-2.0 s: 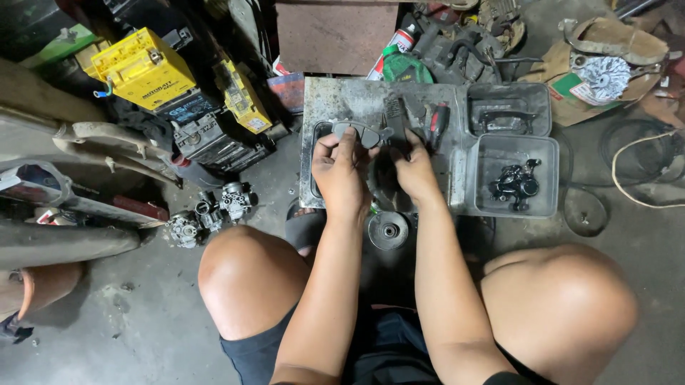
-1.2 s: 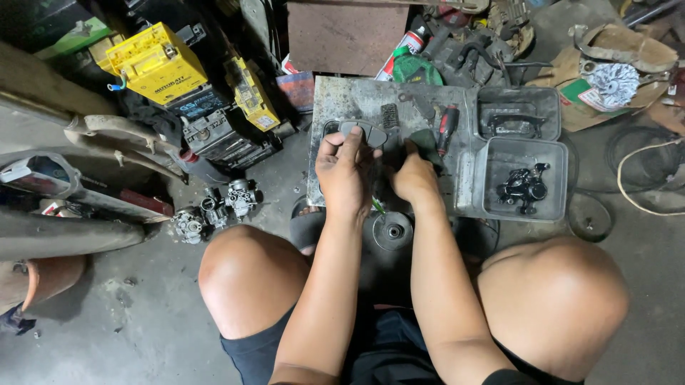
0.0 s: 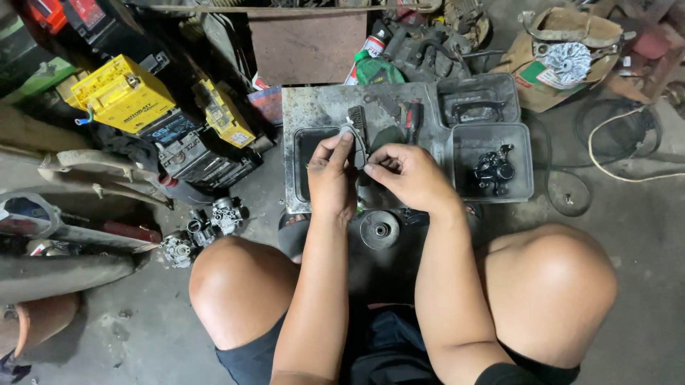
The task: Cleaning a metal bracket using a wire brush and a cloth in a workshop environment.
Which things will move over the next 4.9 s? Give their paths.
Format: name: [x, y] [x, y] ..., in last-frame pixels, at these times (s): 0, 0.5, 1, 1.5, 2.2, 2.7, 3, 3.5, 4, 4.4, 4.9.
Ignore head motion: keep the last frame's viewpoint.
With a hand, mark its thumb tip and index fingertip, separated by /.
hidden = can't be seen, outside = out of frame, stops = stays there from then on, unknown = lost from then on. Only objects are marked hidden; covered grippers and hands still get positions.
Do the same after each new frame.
small grey brake pad: [359, 148] [411, 134] [487, 156] [494, 158] stops
brake pad with long eyelet bracket: [390, 108] [390, 108] [390, 108] [390, 108] [390, 108] [390, 108] [390, 108] [390, 108] [378, 97] [380, 95] [376, 91]
left hand: [346, 138]/[344, 141] [358, 140]/[361, 136] [362, 141]/[365, 138] [352, 139]/[355, 138] [355, 141]/[360, 139] [358, 140]/[363, 137] [360, 142]/[365, 139] [356, 140]/[361, 137] [336, 141]/[341, 137] [329, 140]/[335, 136] [325, 139]/[331, 135]
right hand: [371, 172]/[370, 168] [417, 131]/[417, 131] [486, 147]/[483, 150] [480, 156]/[471, 153] [486, 165]/[481, 156] [489, 169]/[477, 163] [489, 172]/[473, 163] [440, 119]/[437, 122] [371, 93]/[380, 91] [387, 111]/[396, 109] [392, 108]/[398, 104]

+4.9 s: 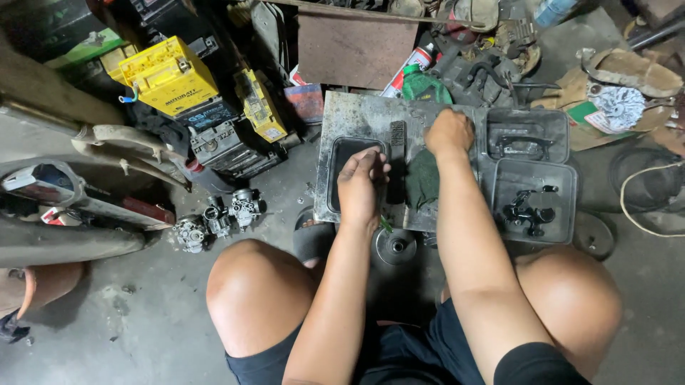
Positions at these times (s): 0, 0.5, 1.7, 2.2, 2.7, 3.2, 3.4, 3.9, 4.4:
brake pad with long eyelet bracket: [423, 107] [421, 102] [347, 137] [347, 163] [373, 144] [375, 148] [374, 146] [388, 143] [394, 146]
wire brush: [397, 159] [397, 159] [397, 159] [397, 159] [397, 156] [425, 122] [437, 107] [430, 148] [438, 156]
left hand: [371, 153]/[376, 149] [372, 153]/[378, 150] [332, 150]/[339, 150] [331, 158]/[329, 148] [375, 154]/[363, 137] [370, 152]/[368, 146] [370, 152]/[367, 146] [383, 151]/[379, 141] [391, 148]/[391, 142]
right hand: [437, 128]/[443, 124] [419, 118]/[429, 110] [356, 130]/[355, 138] [410, 165]/[416, 163] [400, 171]/[404, 174] [428, 145]/[437, 143] [442, 139]/[444, 122] [431, 174]/[434, 139] [438, 183]/[441, 144]

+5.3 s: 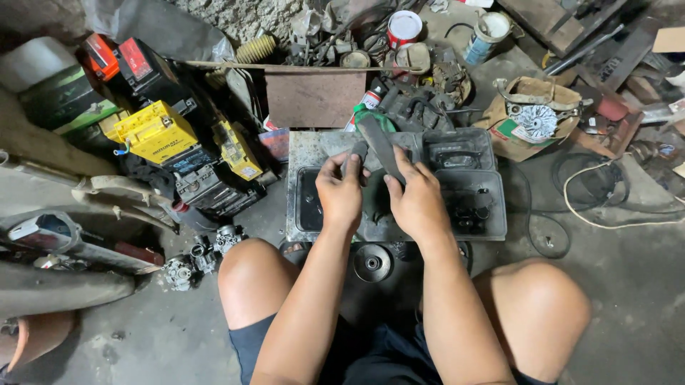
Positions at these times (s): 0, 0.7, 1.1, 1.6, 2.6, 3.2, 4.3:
brake pad with long eyelet bracket: [358, 155] [351, 156] [340, 153] [351, 157] [349, 159] [341, 158] [341, 153]
wire brush: [382, 150] [375, 155] [374, 161] [372, 147] [375, 147] [373, 159] [368, 155]
left hand: [354, 156]/[356, 155] [346, 156]/[349, 155] [332, 153]/[336, 151] [348, 156]/[351, 153] [347, 156]/[350, 153] [337, 155]/[342, 152] [333, 155]/[338, 141]
right hand: [388, 178]/[392, 149] [382, 180]/[387, 152] [384, 186]/[384, 158] [378, 173]/[384, 147] [379, 177]/[387, 147] [381, 184]/[383, 155] [377, 181]/[375, 149]

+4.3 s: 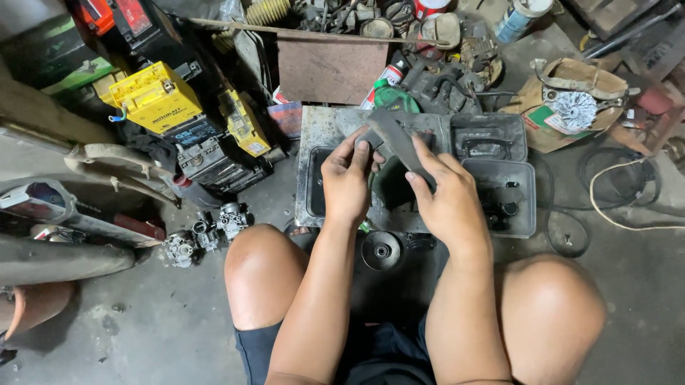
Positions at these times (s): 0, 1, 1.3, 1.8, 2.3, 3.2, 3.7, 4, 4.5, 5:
brake pad with long eyelet bracket: [370, 140] [366, 138] [363, 138] [368, 131] [370, 136] [369, 138] [374, 134] [394, 146] [394, 148] [367, 143]
wire brush: [401, 144] [396, 147] [394, 148] [388, 153] [397, 144] [396, 147] [409, 139] [460, 124] [445, 130] [423, 136]
left hand: [361, 142]/[366, 127] [361, 144]/[361, 122] [358, 143]/[360, 121] [357, 145]/[358, 123] [363, 147]/[363, 122] [361, 148]/[365, 124] [359, 149]/[364, 124] [370, 153]/[382, 128] [382, 148]/[388, 134] [376, 145]/[387, 142]
right hand: [411, 175]/[411, 139] [407, 178]/[407, 141] [407, 180]/[405, 142] [400, 182]/[397, 144] [407, 175]/[410, 138] [405, 177]/[406, 140] [418, 173]/[422, 137] [437, 154]/[444, 136] [427, 158]/[421, 167] [409, 162]/[410, 155]

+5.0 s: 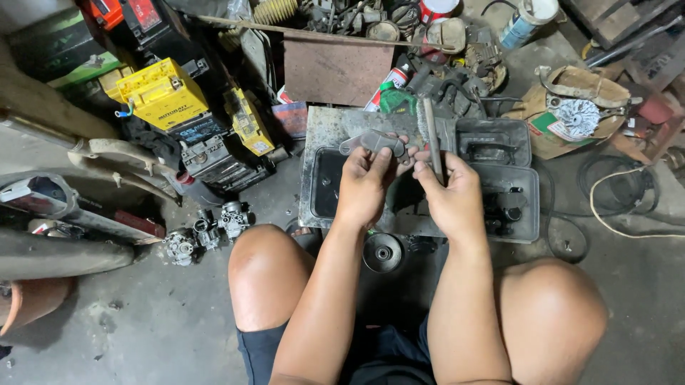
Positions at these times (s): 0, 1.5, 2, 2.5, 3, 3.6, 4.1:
brake pad with long eyelet bracket: [376, 143] [393, 145] [393, 153] [387, 157] [388, 159] [399, 166] [397, 154]
wire brush: [431, 139] [420, 141] [425, 143] [426, 156] [426, 155] [428, 152] [447, 134]
left hand: [385, 146]/[396, 143] [385, 150]/[391, 141] [390, 154]/[395, 146] [385, 157]/[393, 153] [391, 161]/[399, 158] [397, 168]/[401, 168] [393, 159]/[399, 155]
right hand: [417, 164]/[418, 157] [417, 166]/[430, 137] [423, 167]/[437, 135] [426, 181]/[437, 149] [428, 178]/[437, 147] [430, 175]/[440, 145] [443, 161]/[458, 132]

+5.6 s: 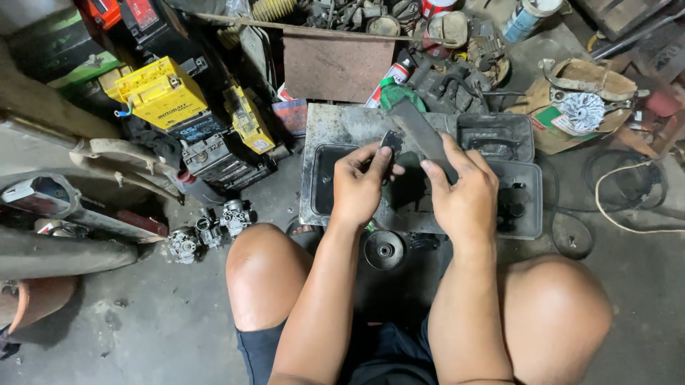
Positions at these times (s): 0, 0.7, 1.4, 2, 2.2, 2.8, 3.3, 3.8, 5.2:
brake pad with long eyelet bracket: [390, 147] [389, 146] [381, 151] [399, 150] [406, 151] [398, 145] [393, 155] [394, 157] [405, 151]
wire brush: [423, 139] [422, 142] [411, 157] [423, 139] [451, 130] [429, 141] [412, 146] [422, 152] [428, 138]
left hand: [386, 149]/[393, 145] [382, 150]/[391, 145] [378, 148]/[388, 142] [386, 153]/[398, 150] [393, 155]/[403, 152] [405, 152]/[396, 148] [397, 158]/[397, 142] [393, 166]/[400, 147] [395, 161]/[404, 147]
right hand: [424, 161]/[440, 134] [422, 165]/[436, 138] [414, 178]/[426, 153] [427, 165]/[443, 142] [443, 146]/[463, 129] [413, 170]/[420, 167] [418, 167]/[424, 140] [426, 176]/[433, 148] [434, 166]/[436, 138]

